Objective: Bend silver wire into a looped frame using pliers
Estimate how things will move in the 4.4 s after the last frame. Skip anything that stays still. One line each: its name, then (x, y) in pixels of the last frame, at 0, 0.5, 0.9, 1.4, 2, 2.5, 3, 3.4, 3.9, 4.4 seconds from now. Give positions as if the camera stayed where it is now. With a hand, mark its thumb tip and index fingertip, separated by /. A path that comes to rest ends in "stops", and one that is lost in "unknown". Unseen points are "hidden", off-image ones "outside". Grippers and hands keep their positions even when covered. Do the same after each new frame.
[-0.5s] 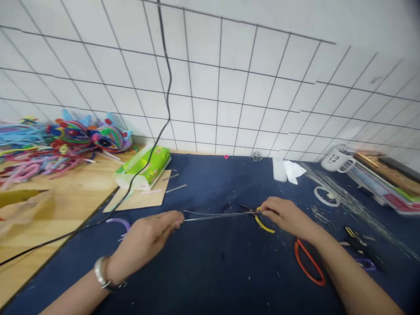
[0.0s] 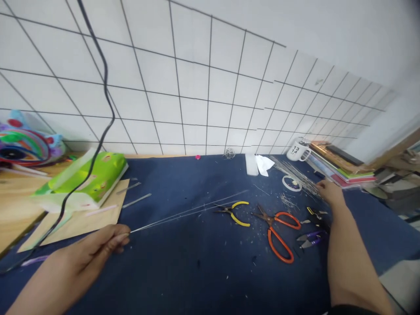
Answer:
thin silver wire strands: (185, 219) (188, 214) (177, 223) (182, 213) (72, 143) (109, 154) (134, 188) (190, 208) (193, 212) (196, 208)

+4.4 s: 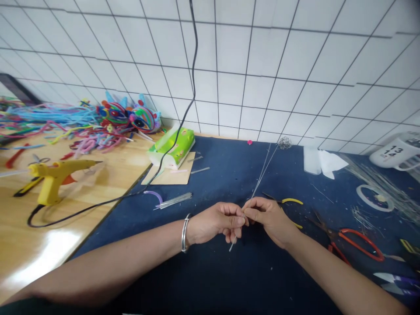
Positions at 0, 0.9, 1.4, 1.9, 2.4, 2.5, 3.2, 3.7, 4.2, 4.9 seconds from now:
thin silver wire strands: (254, 192) (258, 185) (257, 201) (256, 199) (257, 202) (257, 202) (262, 202) (263, 142) (262, 159) (262, 164)
left hand: (245, 220)/(246, 224) (240, 225)/(243, 222) (236, 227)/(241, 225) (236, 229)/(245, 222) (234, 234)/(243, 225) (234, 234)/(243, 226) (227, 206)/(225, 209) (238, 149)/(238, 151) (236, 158)/(237, 159) (236, 160)/(238, 161)
right hand: (247, 210)/(245, 213) (253, 206)/(243, 202) (251, 211)/(243, 210) (251, 211)/(244, 211) (250, 215)/(244, 214) (251, 214)/(244, 214) (255, 204)/(251, 205) (264, 152)/(263, 156) (252, 161)/(250, 163) (254, 163)/(252, 165)

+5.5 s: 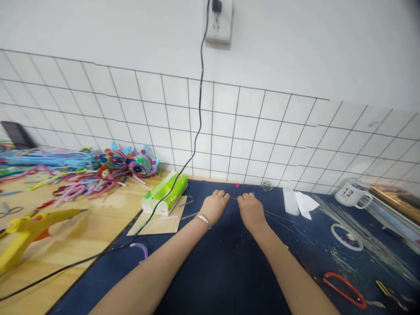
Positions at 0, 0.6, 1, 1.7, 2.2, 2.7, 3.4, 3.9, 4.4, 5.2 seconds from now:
thin silver wire strands: (246, 202) (243, 189) (241, 188) (239, 188) (237, 187) (241, 190) (238, 191) (229, 195) (234, 195) (226, 201)
single curved silver wire: hidden hidden hidden hidden hidden hidden hidden hidden (239, 229) (242, 210)
left hand: (224, 200)/(227, 200) (222, 193)/(227, 190) (219, 190)/(224, 188) (220, 190)/(225, 189) (228, 188)/(226, 189) (235, 196)/(233, 196) (231, 191)/(230, 193) (223, 186)/(221, 186) (237, 204)/(235, 204) (224, 210)/(226, 211)
right hand: (242, 202)/(241, 204) (249, 193)/(248, 195) (248, 193)/(248, 194) (249, 191)/(247, 192) (247, 189)/(244, 189) (251, 185)/(248, 187) (248, 187)/(244, 189) (237, 200)/(237, 203) (247, 189)/(244, 192) (262, 207)/(261, 208)

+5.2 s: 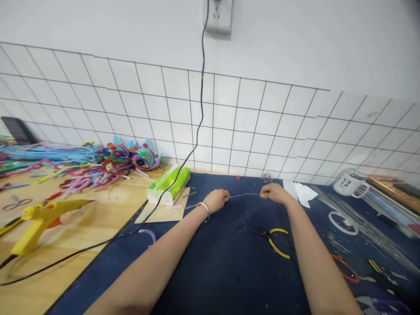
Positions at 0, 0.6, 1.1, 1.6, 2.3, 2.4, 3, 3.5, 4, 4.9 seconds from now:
thin silver wire strands: (228, 192) (230, 177) (240, 184) (246, 194) (245, 189) (244, 189) (237, 187) (236, 190) stops
left hand: (227, 199)/(229, 201) (229, 185)/(230, 187) (243, 192)/(243, 196) (247, 196)/(246, 199) (241, 192)/(240, 196) (239, 192)/(239, 196) (226, 188)/(229, 189) (226, 190)/(230, 192) (226, 195)/(228, 196) (223, 191)/(225, 191)
right hand: (264, 196)/(263, 197) (260, 175)/(257, 177) (255, 174)/(253, 172) (254, 175)/(253, 173) (255, 177)/(254, 178) (256, 178)/(255, 177) (250, 190)/(247, 183) (247, 194)/(242, 183) (247, 195)/(245, 193) (245, 196)/(246, 197)

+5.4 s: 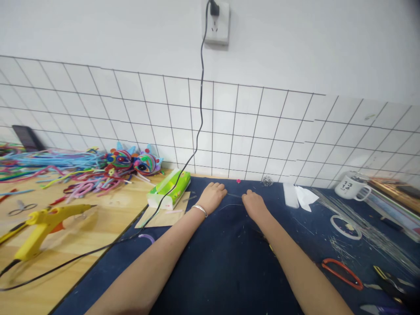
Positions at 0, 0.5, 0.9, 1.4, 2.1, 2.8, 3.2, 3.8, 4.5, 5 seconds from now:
thin silver wire strands: (234, 195) (234, 194) (234, 193) (234, 193) (232, 186) (232, 185) (231, 186) (234, 184) (237, 182) (235, 189)
left hand: (225, 193)/(224, 197) (223, 193)/(222, 196) (222, 194)/(223, 195) (223, 194)/(225, 195) (229, 189)/(228, 190) (228, 189)/(227, 189) (228, 189)/(227, 189) (233, 190)/(232, 188) stops
right hand: (249, 200)/(246, 201) (248, 200)/(246, 200) (244, 197)/(244, 197) (243, 197)/(242, 198) (239, 191)/(240, 192) (238, 193)/(239, 192) (236, 194)/(237, 196) (240, 192)/(241, 193) (240, 193)/(239, 195) (239, 194)/(240, 191)

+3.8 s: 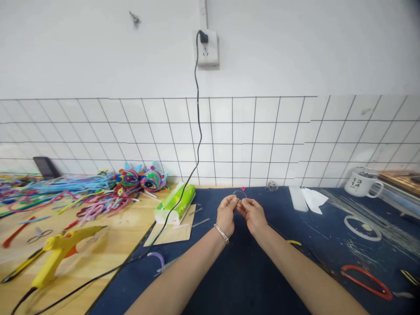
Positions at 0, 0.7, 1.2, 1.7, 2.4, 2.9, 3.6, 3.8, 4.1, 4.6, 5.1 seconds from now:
thin silver wire strands: (238, 192) (240, 190) (239, 197) (240, 198) (241, 204) (246, 204) (245, 206) (244, 205) (242, 204) (240, 207) (239, 210)
left hand: (237, 199)/(236, 197) (238, 199)/(238, 198) (237, 202)/(236, 199) (237, 201)/(235, 197) (239, 202)/(238, 201) (238, 202)/(243, 201) (239, 203)/(241, 209) (238, 202)/(240, 208) (236, 201)/(238, 207) (234, 202)/(237, 207) (234, 208)/(236, 211)

